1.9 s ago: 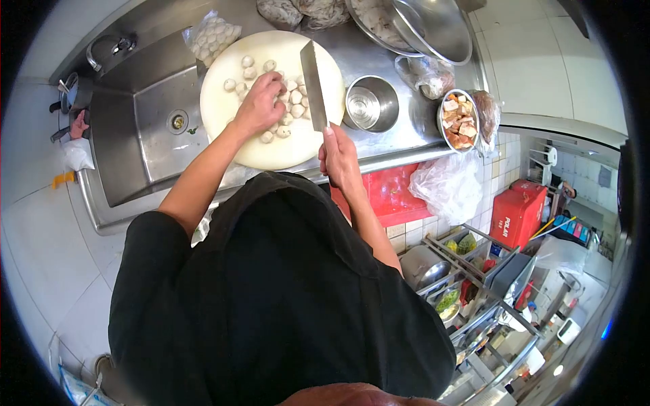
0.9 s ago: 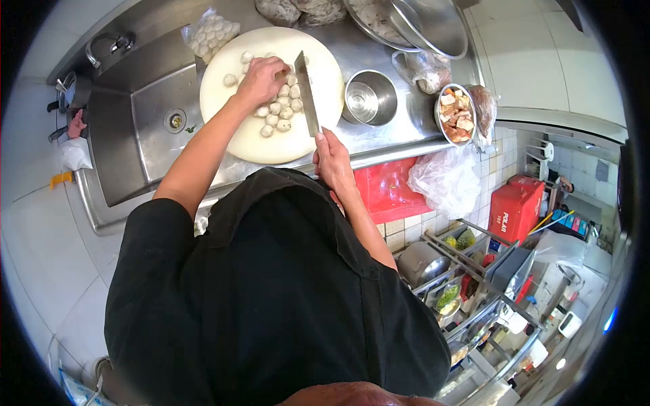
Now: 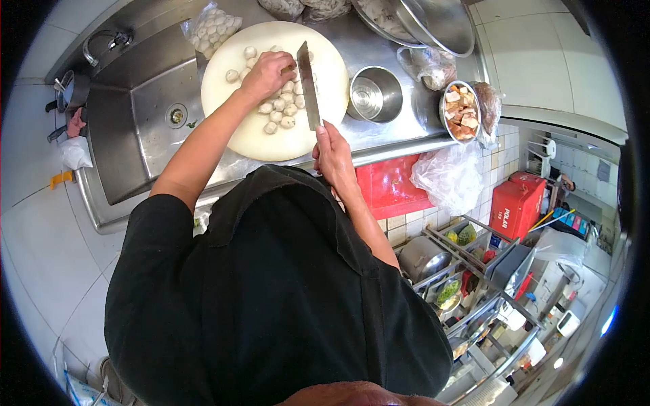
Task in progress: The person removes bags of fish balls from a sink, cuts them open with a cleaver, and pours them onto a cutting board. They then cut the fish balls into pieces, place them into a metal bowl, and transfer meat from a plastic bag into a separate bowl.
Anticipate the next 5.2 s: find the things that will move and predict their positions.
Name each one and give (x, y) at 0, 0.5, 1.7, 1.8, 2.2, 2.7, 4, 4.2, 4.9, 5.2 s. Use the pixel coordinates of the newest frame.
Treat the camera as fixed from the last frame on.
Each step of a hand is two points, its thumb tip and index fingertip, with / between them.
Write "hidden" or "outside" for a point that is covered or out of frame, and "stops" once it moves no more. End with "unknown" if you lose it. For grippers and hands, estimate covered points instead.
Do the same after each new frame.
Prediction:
steel cleaver with wooden handle: (310, 96) (306, 94) (311, 82) (312, 97) (308, 120) (300, 124) (290, 125) (289, 121) (303, 137) (293, 134)
bunch of white fish balls: (284, 96) (284, 97) (282, 93) (283, 94) (283, 100) (281, 101) (282, 101) (281, 101) (280, 100) (271, 101)
left hand: (293, 75)/(292, 68) (293, 77)/(293, 71) (281, 96)/(281, 82) (283, 106)/(283, 92) (276, 105)/(278, 93) (282, 105)/(281, 92) (282, 109)/(283, 95) (280, 110)/(280, 96) (278, 112)/(278, 92) (263, 108)/(266, 91)
right hand: (320, 128)/(315, 124) (312, 126)/(313, 119) (326, 113)/(316, 112) (329, 130)/(320, 126) (323, 153)/(318, 146) (309, 157)/(304, 150) (292, 158)/(298, 151) (291, 152)/(295, 146) (315, 172)/(311, 175) (305, 171)/(300, 168)

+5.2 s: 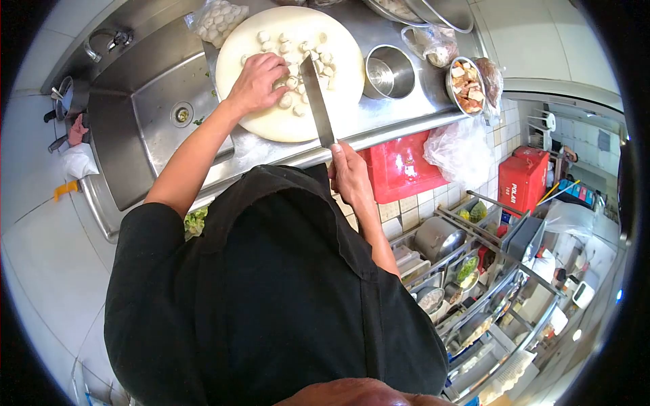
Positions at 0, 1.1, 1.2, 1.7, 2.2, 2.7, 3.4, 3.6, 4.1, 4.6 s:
bunch of white fish balls: (291, 81) (292, 85) (291, 86) (292, 90) (291, 93) (290, 95) (294, 94) (293, 87) (283, 84) (287, 80)
left hand: (284, 89)/(286, 72) (289, 94)/(289, 83) (289, 93)/(288, 83) (291, 98)/(290, 86) (292, 99)/(290, 91) (291, 100)/(291, 92) (301, 109)/(295, 90) (294, 105)/(291, 77) (278, 116)/(281, 87) (286, 93)/(283, 73)
right hand: (336, 145)/(327, 145) (328, 149)/(323, 151) (328, 149)/(323, 152) (331, 152)/(327, 152) (331, 156)/(328, 154) (327, 153)/(325, 156) (331, 141)/(326, 149) (338, 141)/(331, 149) (334, 155)/(327, 157) (340, 155)/(340, 150)

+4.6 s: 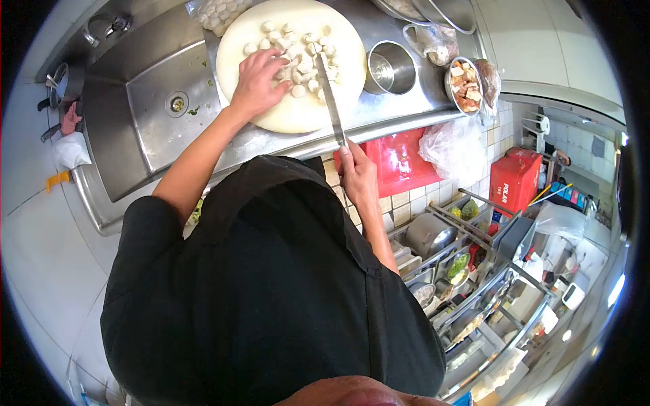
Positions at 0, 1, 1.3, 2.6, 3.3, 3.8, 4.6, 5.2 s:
steel cleaver with wooden handle: (333, 108) (393, 118) (375, 103) (425, 101) (362, 84) (403, 103) (364, 96) (370, 107)
bunch of white fish balls: (288, 71) (271, 61) stops
left hand: (288, 83)/(286, 64) (336, 88)/(313, 64) (352, 81)/(327, 53) (368, 45)/(358, 32) (345, 53)/(333, 39) (403, 62)/(402, 54) (330, 84)/(306, 68) (352, 83)/(350, 71)
right hand: (341, 148)/(341, 143) (408, 155)/(403, 146) (393, 133)/(389, 133) (433, 137)/(429, 135) (378, 115)/(376, 115) (417, 131)/(410, 125) (388, 123)/(384, 123) (394, 131)/(387, 129)

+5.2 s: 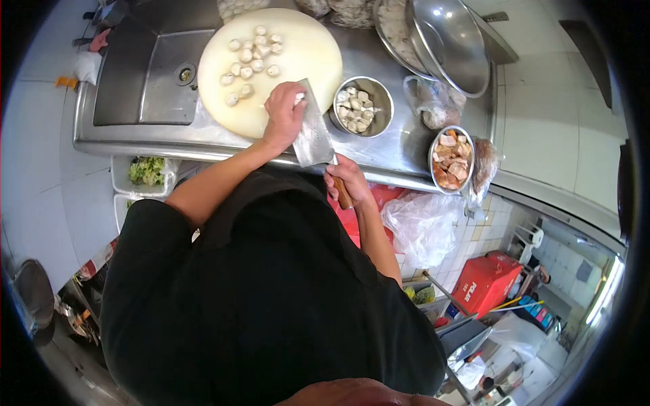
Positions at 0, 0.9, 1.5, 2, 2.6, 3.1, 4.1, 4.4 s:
steel cleaver with wooden handle: (314, 134) (330, 111) (313, 94) (307, 105) (299, 105) (294, 104) (296, 114) (292, 104)
bunch of white fish balls: (251, 61) (255, 61) (271, 71) (276, 81) (267, 84) stops
left hand: (305, 104)/(306, 91) (296, 64)/(296, 50) (278, 54)/(275, 39) (280, 76)/(287, 62) (279, 100)/(284, 83) (280, 99)/(283, 84) (278, 96)/(284, 80) (257, 102)/(271, 83)
right hand: (330, 168)/(325, 162) (326, 152)/(326, 147) (307, 134)/(312, 123) (307, 146)/(312, 136) (297, 151)/(304, 134) (302, 137)/(301, 135) (307, 142)/(300, 156) (300, 138)/(296, 139)

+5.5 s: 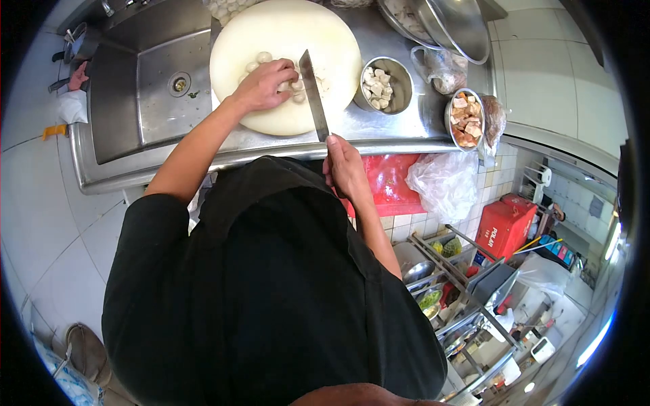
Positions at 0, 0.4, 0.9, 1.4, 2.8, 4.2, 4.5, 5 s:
steel cleaver with wooden handle: (316, 105) (314, 107) (313, 107) (309, 110) (302, 105) (298, 109) stops
left hand: (289, 90)/(294, 78) (292, 90)/(293, 80) (292, 89)/(293, 78) (293, 89)/(291, 80) (272, 96)/(275, 81) (279, 92)/(283, 77) (280, 86)/(284, 76) (281, 84)/(285, 75)
right hand: (330, 137)/(322, 140) (327, 140)/(317, 145) (326, 141)/(316, 150) (323, 146)/(317, 143) (315, 137)/(305, 146) (307, 145)/(299, 149) (304, 145)/(295, 158) (303, 145)/(294, 157)

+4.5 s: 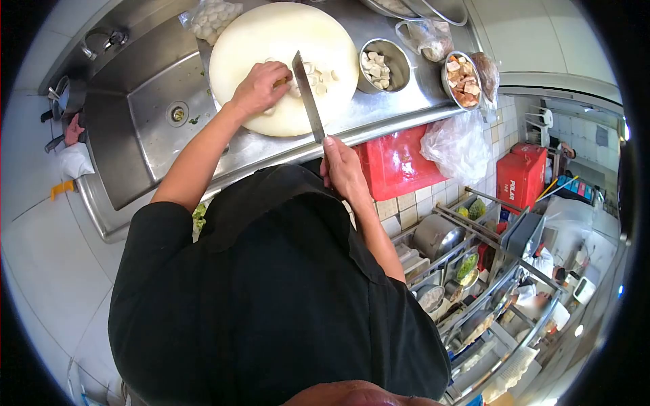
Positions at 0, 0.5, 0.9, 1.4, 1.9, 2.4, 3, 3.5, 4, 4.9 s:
steel cleaver with wooden handle: (311, 106) (310, 105) (309, 105) (304, 97) (302, 96) (295, 99) (295, 103) (285, 98) (297, 105) (289, 106)
bunch of white fish balls: (283, 83) (281, 82) (285, 84) (285, 85) (272, 85) (270, 94) (269, 94) (267, 94) (269, 92) (261, 92)
left hand: (287, 88)/(288, 78) (287, 86)/(288, 76) (289, 86)/(291, 76) (292, 92)/(291, 78) (269, 72)/(272, 61) (272, 99)/(274, 83) (275, 99)/(271, 85) (274, 97)/(271, 84) (274, 106)/(270, 86) (259, 104)/(259, 87)
right hand: (328, 137)/(321, 152) (328, 138)/(319, 152) (323, 136)/(322, 135) (318, 128)/(315, 131) (320, 128)/(313, 138) (315, 128)/(311, 147) (314, 134)/(309, 137) (302, 126)/(302, 128) (318, 132)/(314, 143) (310, 139)/(307, 143)

